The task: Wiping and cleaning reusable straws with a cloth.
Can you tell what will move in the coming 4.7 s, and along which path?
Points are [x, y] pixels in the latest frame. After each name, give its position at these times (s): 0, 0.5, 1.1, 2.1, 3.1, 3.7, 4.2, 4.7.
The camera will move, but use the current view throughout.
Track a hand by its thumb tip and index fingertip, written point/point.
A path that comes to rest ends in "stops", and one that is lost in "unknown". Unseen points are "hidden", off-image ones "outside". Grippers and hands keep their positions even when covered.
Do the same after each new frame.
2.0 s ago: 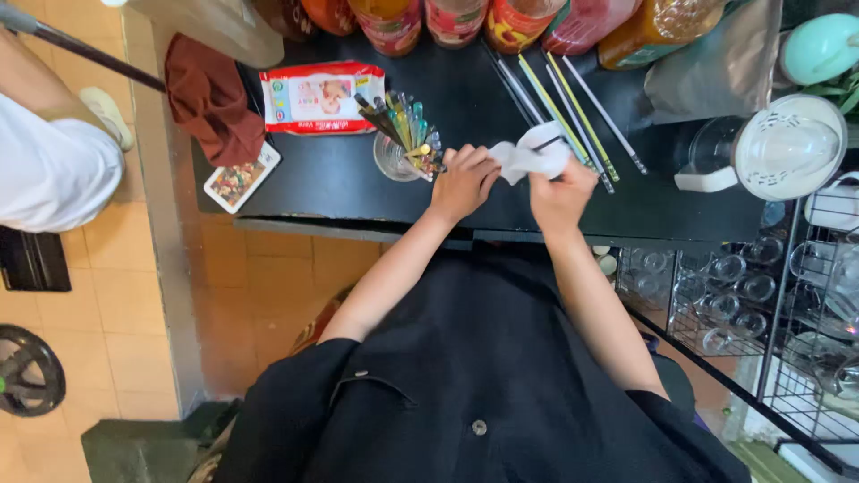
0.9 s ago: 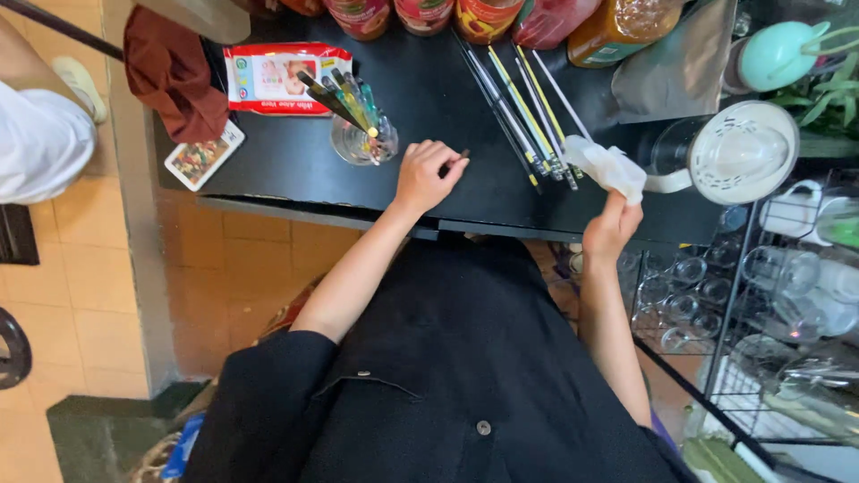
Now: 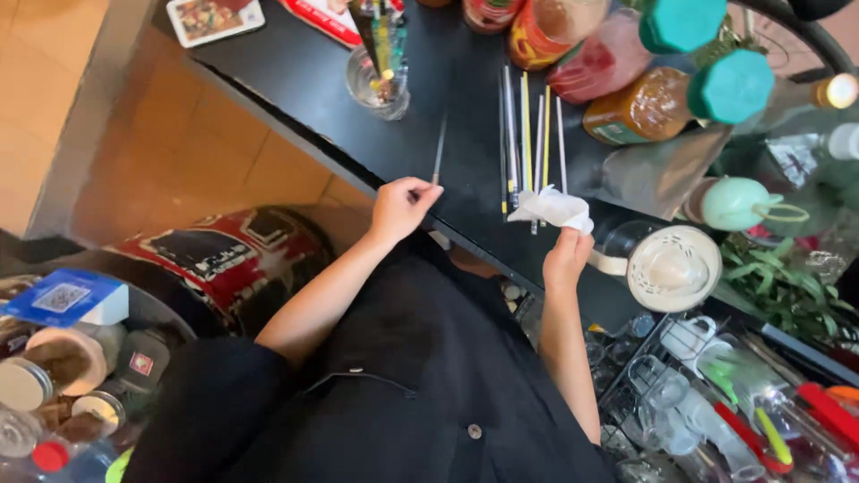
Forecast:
white wet wipe: [553, 209] [526, 219] [456, 177] [435, 162] [425, 155] [424, 152] [413, 151] [407, 154]
thin black straw: [442, 137] [432, 82] stops
pink straw: hidden hidden [202, 70] [424, 163] [417, 164] [411, 149] [408, 153] [403, 159]
left hand: [438, 190]/[433, 189] [377, 137]/[356, 113] [182, 75]/[171, 56] [418, 154]/[424, 140] [404, 158]/[406, 145] [399, 167]/[409, 129] [408, 163]/[411, 157] [403, 166]/[414, 163]
right hand: [573, 223]/[558, 223] [545, 224]/[533, 203] [472, 185]/[466, 163] [426, 172]/[428, 161] [416, 169]/[421, 156] [417, 162]/[422, 152] [409, 163]/[410, 153] [402, 171]/[404, 157]

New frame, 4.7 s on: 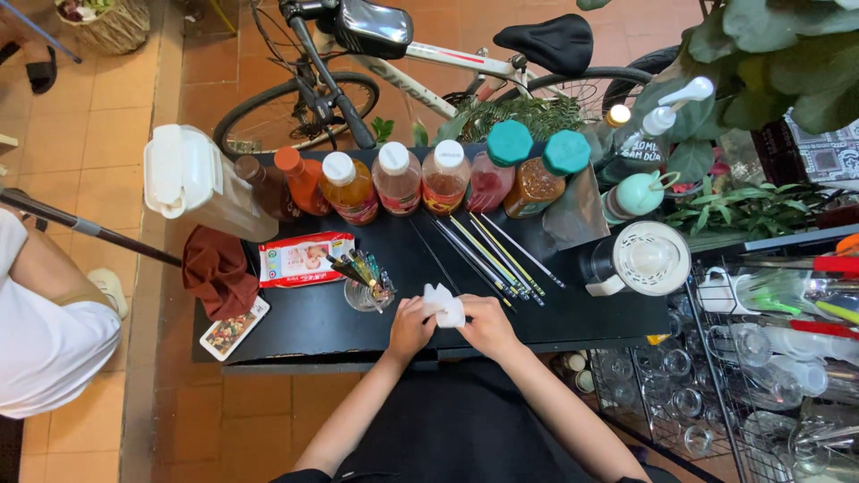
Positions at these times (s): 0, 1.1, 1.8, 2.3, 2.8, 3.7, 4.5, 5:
pink straw: [438, 311] [425, 330] [434, 323] [432, 317] [428, 323] [436, 319] [436, 300] [437, 302]
right hand: [447, 318]/[442, 308] [432, 329]/[428, 321] [442, 322]/[441, 318] [440, 319]/[437, 315] [444, 328]/[442, 317] [445, 321]/[446, 314] [441, 303]/[442, 296] [439, 305]/[441, 299]

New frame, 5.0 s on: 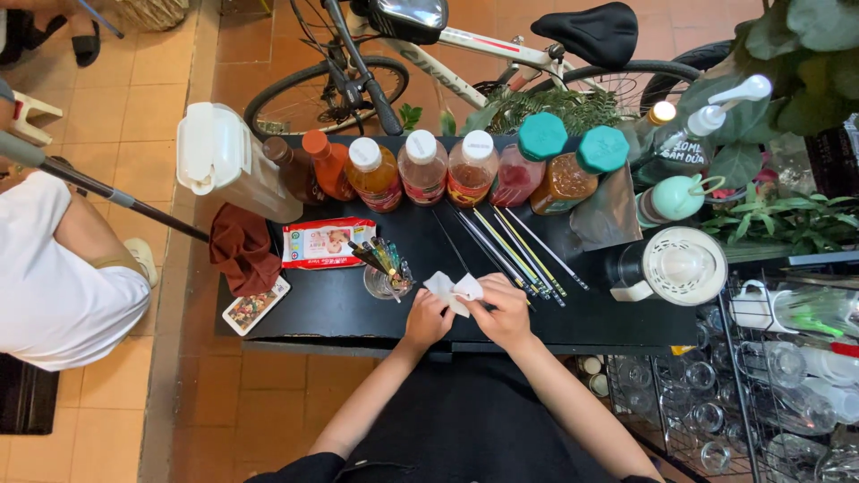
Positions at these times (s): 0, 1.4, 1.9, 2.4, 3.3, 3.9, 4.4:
white wet wipe: [454, 291] [460, 293] [457, 291] [468, 293] [459, 293] [458, 291] [468, 279]
right hand: [458, 298]/[461, 291] [461, 303]/[462, 296] [457, 301]/[461, 294] [464, 296]/[470, 290] [457, 301]/[461, 291] [459, 296]/[461, 290] [471, 282]/[471, 271]

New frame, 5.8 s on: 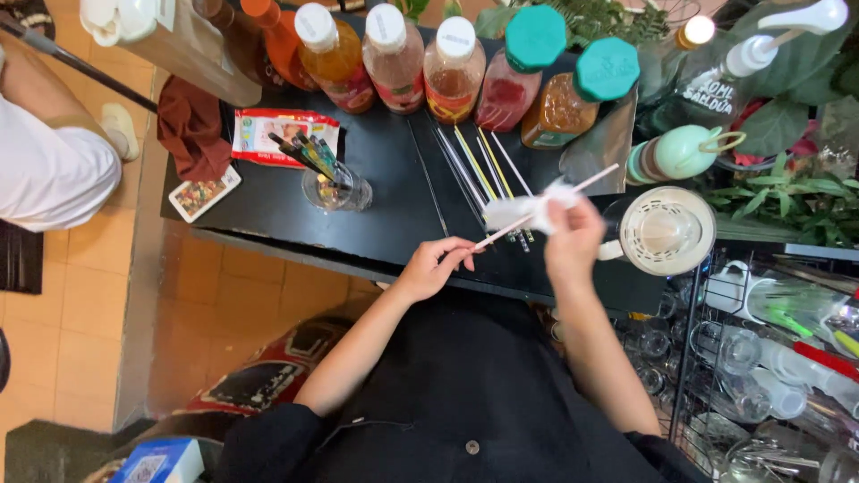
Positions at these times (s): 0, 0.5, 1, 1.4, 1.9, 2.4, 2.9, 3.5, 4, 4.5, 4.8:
white wet wipe: [532, 209] [477, 225] [472, 203] [427, 243] [462, 274] [474, 248] [437, 242] [433, 250] [430, 242] [364, 239] [376, 235]
pink straw: [544, 209] [546, 187] [483, 200] [427, 196] [423, 191] [420, 151] stops
pale lavender straw: hidden hidden hidden hidden hidden hidden hidden hidden [177, 241] [361, 255] [375, 254]
left hand: [465, 250]/[476, 247] [464, 242]/[464, 233] [418, 248]/[426, 244] [399, 222]/[411, 211] [430, 183]/[440, 191] [342, 225]/[316, 224] [296, 194]/[277, 175] [290, 208]/[294, 198] [174, 237]/[167, 236] [363, 268]/[364, 253] [380, 266]/[385, 251]
right hand: [550, 201]/[548, 192] [492, 224]/[489, 212] [486, 201]/[480, 198] [430, 246]/[425, 243] [482, 266]/[468, 263] [499, 234]/[475, 225] [460, 229]/[437, 221] [456, 237]/[436, 227] [453, 233]/[431, 222] [378, 259]/[366, 248] [378, 248]/[370, 243]

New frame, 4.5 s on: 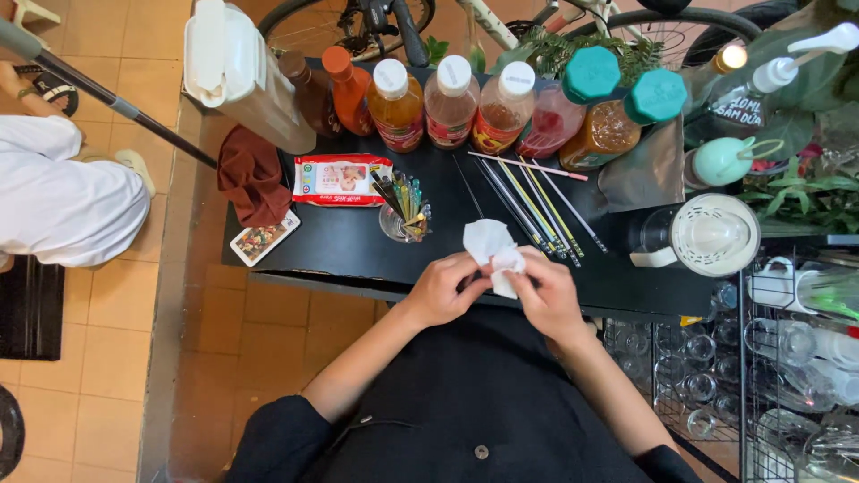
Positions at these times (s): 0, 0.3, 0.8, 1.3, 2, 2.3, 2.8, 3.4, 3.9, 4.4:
white wet wipe: [493, 252] [505, 248] [479, 249] [478, 249] [481, 246] [479, 247] [471, 252] stops
pale lavender straw: [489, 268] [490, 269] [476, 258] [472, 251] [473, 253] [473, 252] [468, 258] [463, 260] [463, 255] [473, 255]
left hand: [488, 282]/[488, 267] [485, 283]/[487, 268] [470, 265]/[473, 255] stops
right hand: [509, 271]/[496, 261] [507, 261]/[500, 256] [479, 265]/[478, 256] [474, 252]/[479, 251] [483, 246]/[485, 251] [479, 253]/[483, 251] [473, 263]/[469, 254] [466, 264]/[467, 255] [472, 256]/[468, 246] [478, 255]/[478, 246]

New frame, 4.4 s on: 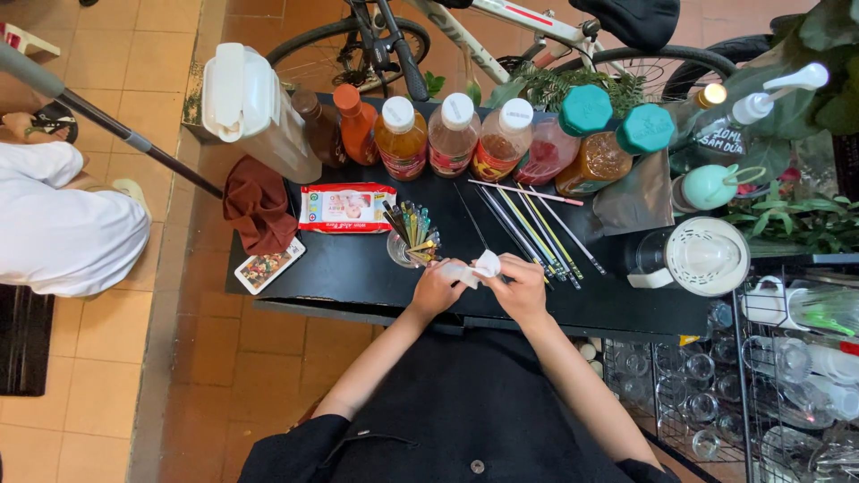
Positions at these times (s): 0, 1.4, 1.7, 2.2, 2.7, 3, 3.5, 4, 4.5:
white wet wipe: [470, 268] [470, 269] [469, 267] [506, 296] [526, 307] [530, 309] [532, 284] [551, 275] [570, 283]
pale lavender straw: [471, 271] [472, 269] [493, 248] [494, 235] [506, 239] [516, 241] [594, 270] stops
left hand: [471, 282]/[470, 274] [470, 282]/[471, 277] [470, 283]/[468, 274] [506, 245]/[511, 248] [522, 261]/[526, 255] [525, 250]/[529, 241] [495, 283]/[496, 273] [506, 301]/[506, 294] [512, 287]/[514, 278]
right hand: [477, 270]/[478, 261] [481, 269]/[477, 259] [479, 272]/[475, 265] [513, 295]/[504, 289] [529, 298]/[516, 295] [534, 300]/[519, 293] [548, 278]/[540, 268] [583, 267]/[585, 253] [600, 265]/[597, 256]

